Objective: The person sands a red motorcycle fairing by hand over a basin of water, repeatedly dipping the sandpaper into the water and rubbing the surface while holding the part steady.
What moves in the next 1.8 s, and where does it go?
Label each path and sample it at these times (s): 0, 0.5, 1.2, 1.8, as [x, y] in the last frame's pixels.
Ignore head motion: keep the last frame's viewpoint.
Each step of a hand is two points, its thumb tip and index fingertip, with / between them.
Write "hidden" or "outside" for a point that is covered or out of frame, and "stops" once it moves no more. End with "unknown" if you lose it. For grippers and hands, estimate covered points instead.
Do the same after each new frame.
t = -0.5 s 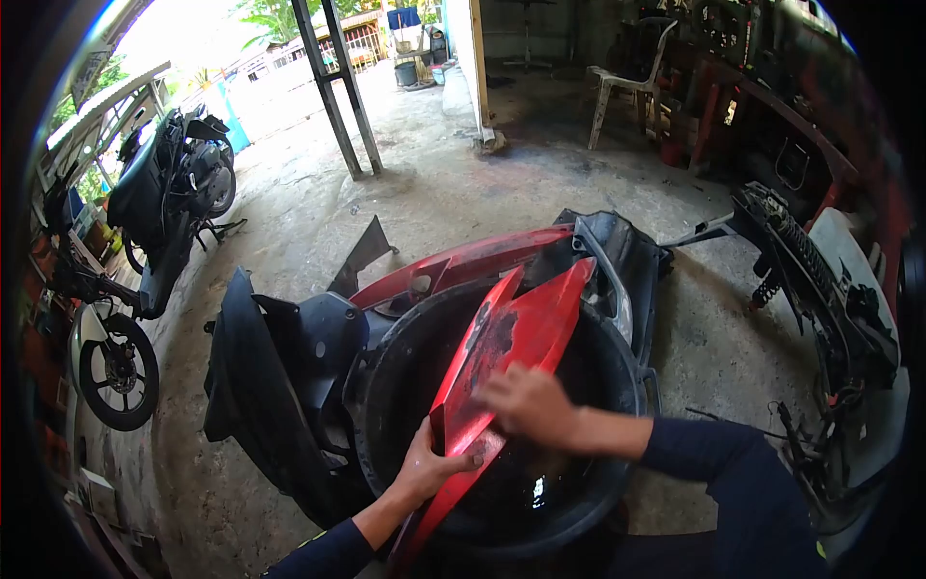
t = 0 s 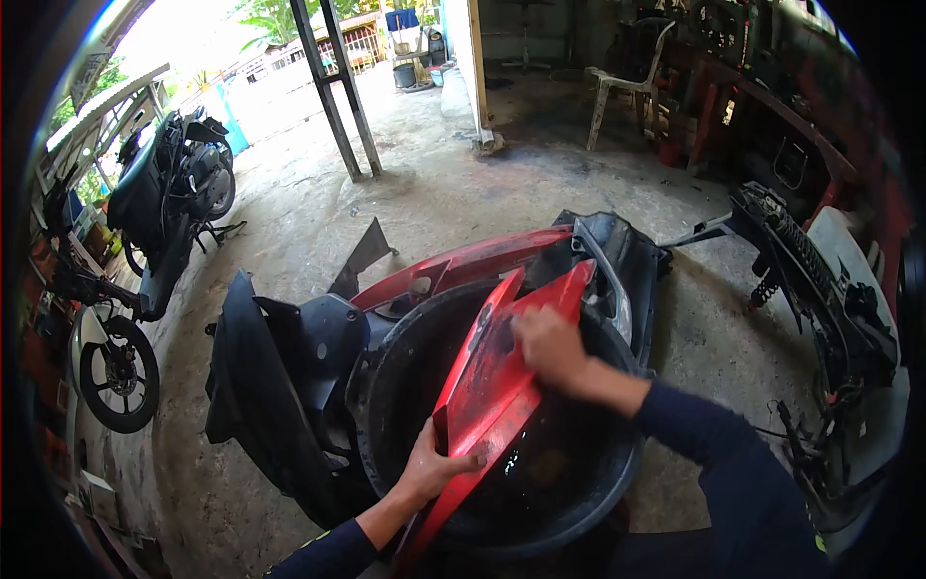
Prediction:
small piece of sandpaper: [515, 324] [500, 338] [501, 321] [493, 335]
right hand: [524, 335]/[517, 328] [506, 353]/[498, 344] [503, 335]/[497, 322] [500, 346]/[484, 332]

